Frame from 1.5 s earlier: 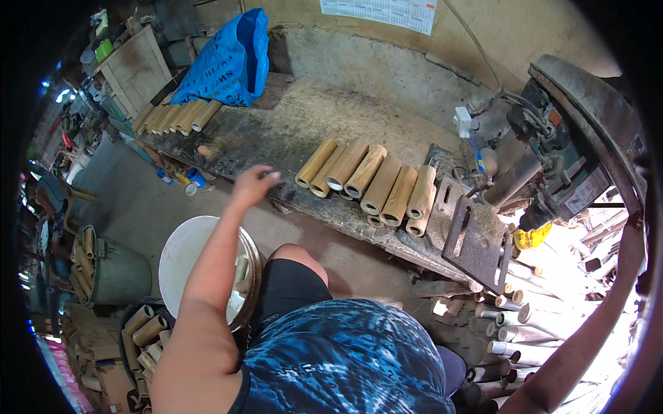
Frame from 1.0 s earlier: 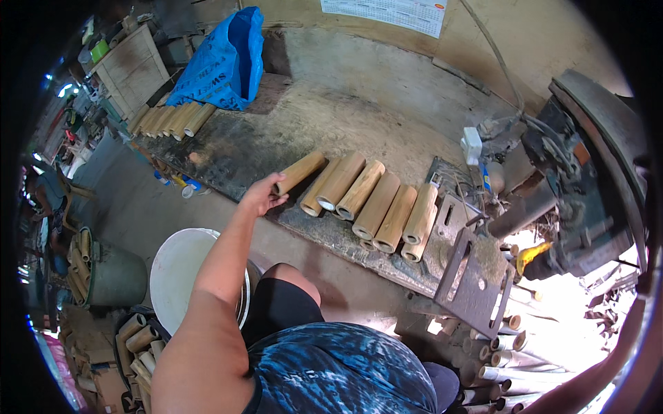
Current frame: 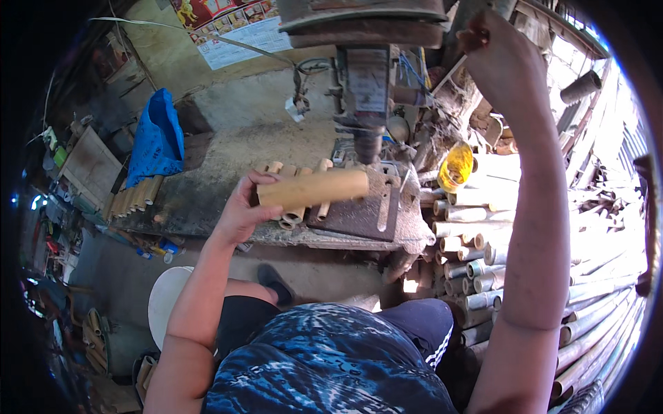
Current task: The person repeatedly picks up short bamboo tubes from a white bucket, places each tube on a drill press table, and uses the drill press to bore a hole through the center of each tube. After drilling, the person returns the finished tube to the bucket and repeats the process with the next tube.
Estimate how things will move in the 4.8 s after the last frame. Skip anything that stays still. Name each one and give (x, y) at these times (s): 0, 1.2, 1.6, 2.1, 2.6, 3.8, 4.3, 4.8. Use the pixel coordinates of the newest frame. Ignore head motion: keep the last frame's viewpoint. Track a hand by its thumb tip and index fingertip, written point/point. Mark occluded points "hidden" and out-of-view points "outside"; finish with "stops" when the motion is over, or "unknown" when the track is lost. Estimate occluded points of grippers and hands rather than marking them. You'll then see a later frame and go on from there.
short bamboo tube: (313, 189) (353, 194) (355, 194) (353, 194) (354, 194) (382, 193) (383, 194) (371, 194)
drill press feed lever: (448, 77) (467, 85) (465, 111) (460, 128) (443, 149) (466, 119) (446, 150) (467, 96)
left hand: (276, 211)/(268, 182) (333, 217)/(332, 187) (334, 218)/(332, 188) (333, 218)/(332, 188) (333, 218)/(332, 189) (361, 215)/(358, 187) (361, 214)/(357, 186) (350, 212)/(350, 184)
right hand: (471, 36)/(478, 29) (491, 65)/(502, 61) (495, 120)/(509, 120) (485, 158)/(486, 147) (441, 183)/(446, 177) (490, 132)/(498, 126) (435, 186)/(447, 167) (500, 95)/(500, 91)

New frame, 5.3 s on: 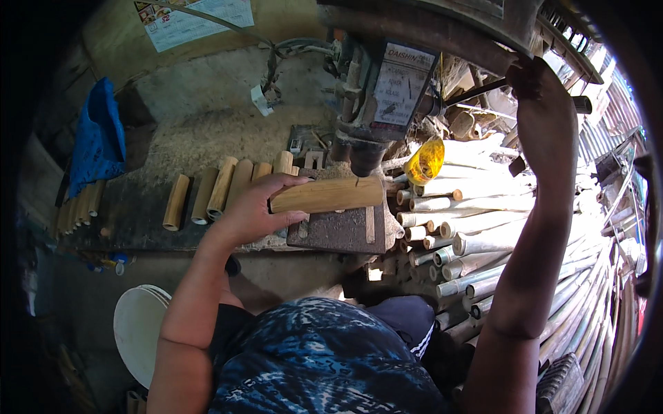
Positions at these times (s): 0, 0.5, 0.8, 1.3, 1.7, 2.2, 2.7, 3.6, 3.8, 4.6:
short bamboo tube: (326, 195) (324, 198) (324, 198) (324, 199) (324, 200) (316, 208) (305, 208) (299, 203) (290, 196) (219, 189)
drill press feed lever: (481, 90) (478, 128) (476, 141) (470, 152) (475, 149) (488, 94) (484, 89) stops
left hand: (305, 220)/(306, 182) (299, 222)/(302, 183) (298, 222)/(302, 184) (299, 222)/(304, 183) (299, 225)/(304, 186) (286, 229)/(287, 189) (272, 224)/(278, 184) (271, 220)/(271, 178) (254, 204)/(253, 169) (187, 151)/(212, 137)
right hand: (516, 70)/(515, 60) (510, 145)/(515, 138) (496, 169)/(503, 157) (484, 185)/(489, 174) (490, 178)/(497, 166) (523, 76)/(524, 68) (522, 74)/(523, 70) (514, 72)/(515, 74) (515, 66)/(515, 67) (516, 75)/(525, 62)

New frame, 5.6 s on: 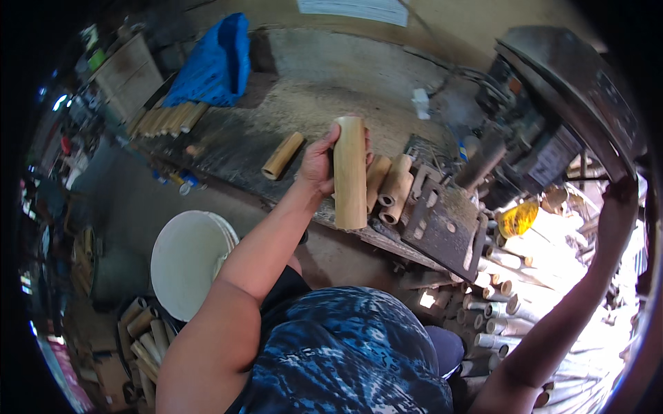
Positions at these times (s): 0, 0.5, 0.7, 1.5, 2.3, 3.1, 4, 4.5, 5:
short bamboo tube: (350, 173) (416, 214) (430, 222) (437, 222) (440, 221) (438, 220) (440, 221) (441, 215) (440, 214)
drill press feed lever: (595, 179) (585, 175) (584, 174) (586, 175) (588, 175) (585, 173) (585, 175) (585, 176) (577, 211)
left hand: (332, 122)/(359, 121) (383, 173)/(386, 149) (398, 201)/(394, 165) (405, 233)/(410, 191) (412, 236)/(411, 192) (411, 232)/(415, 195) (409, 232)/(416, 206) (417, 230)/(422, 199) (415, 225)/(423, 197)
right hand: (617, 179)/(620, 171) (615, 165)/(621, 159) (613, 163)/(618, 156) (617, 167)/(621, 157) (618, 169)/(614, 174) (614, 163)/(618, 153) (613, 164)/(615, 165) (613, 166)/(616, 162) (587, 227)/(591, 227)

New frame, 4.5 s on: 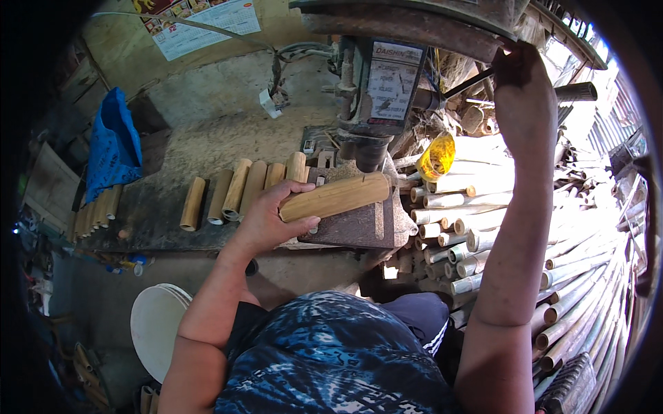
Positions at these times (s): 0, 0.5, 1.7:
drill press feed lever: (471, 82) (473, 123) (435, 139)
right hand: (501, 54)/(506, 49) (494, 134)/(501, 132) (428, 169)/(437, 162)

